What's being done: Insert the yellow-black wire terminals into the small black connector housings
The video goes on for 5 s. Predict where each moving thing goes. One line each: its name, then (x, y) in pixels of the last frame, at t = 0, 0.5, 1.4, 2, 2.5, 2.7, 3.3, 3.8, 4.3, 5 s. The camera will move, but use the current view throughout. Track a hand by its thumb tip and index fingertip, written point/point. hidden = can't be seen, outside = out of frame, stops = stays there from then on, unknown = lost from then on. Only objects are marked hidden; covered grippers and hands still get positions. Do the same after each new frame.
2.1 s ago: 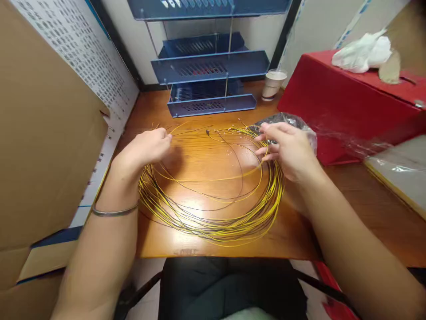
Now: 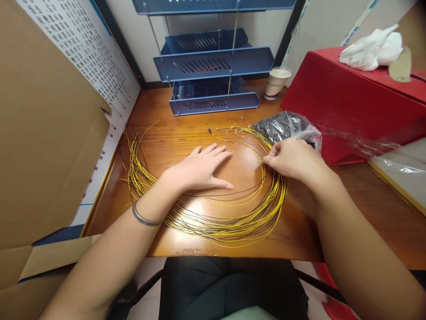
small black connector housing: (210, 131) (210, 131) (197, 131) (208, 137) (219, 142) (223, 144) (226, 147) (230, 143) (235, 145) (231, 142)
yellow-black wire with terminals: (262, 164) (258, 161) (262, 161) (247, 158) (243, 150) (246, 145) (243, 146) (243, 144) (240, 146) (239, 143)
left hand: (234, 188)/(232, 154) (248, 195)/(243, 160) (226, 156)/(219, 145) (216, 151)/(215, 154) (231, 154)/(230, 147) (223, 149)/(223, 147) (228, 151)/(224, 151) (231, 149)/(228, 146) (234, 149)/(232, 146) (230, 144)/(229, 142)
right hand: (268, 159)/(270, 163) (252, 158)/(261, 161) (271, 155)/(269, 158) (249, 160)/(249, 159) (246, 151)/(240, 152) (252, 146)/(247, 147) (248, 146)/(247, 149) (249, 144)/(245, 149) (242, 149)/(237, 149) (243, 148)/(239, 149)

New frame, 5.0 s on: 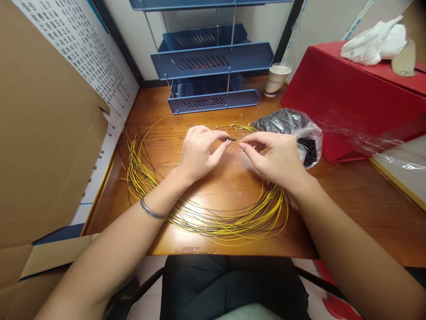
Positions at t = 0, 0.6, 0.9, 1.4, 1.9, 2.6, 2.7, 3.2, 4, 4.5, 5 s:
left hand: (229, 142)/(228, 140) (230, 143)/(231, 142) (229, 145)/(231, 143) (230, 146)/(231, 144) (231, 146)/(232, 146) stops

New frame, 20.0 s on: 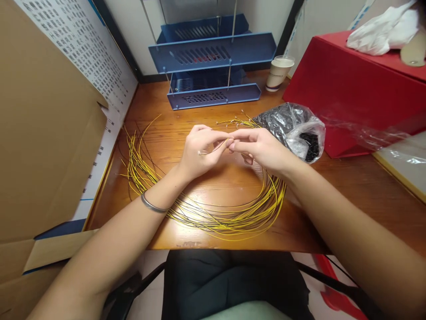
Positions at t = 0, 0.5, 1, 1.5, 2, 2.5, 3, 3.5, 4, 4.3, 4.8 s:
yellow-black wire with terminals: (230, 139) (227, 143) (235, 160) (239, 158) (242, 156) (241, 158) (239, 158) (238, 160) stops
left hand: (233, 141)/(230, 142) (233, 141)/(231, 144) (230, 139)/(224, 150) (229, 135)/(224, 160) (225, 126)/(222, 155) (225, 125)/(220, 154) (228, 126)/(224, 155) (235, 136)/(229, 155) (220, 121)/(217, 143) (224, 123)/(223, 143) (236, 136)/(225, 142)
right hand: (230, 148)/(224, 147) (228, 150)/(228, 146) (222, 150)/(232, 147) (225, 140)/(230, 156) (229, 138)/(235, 152) (228, 140)/(234, 153) stops

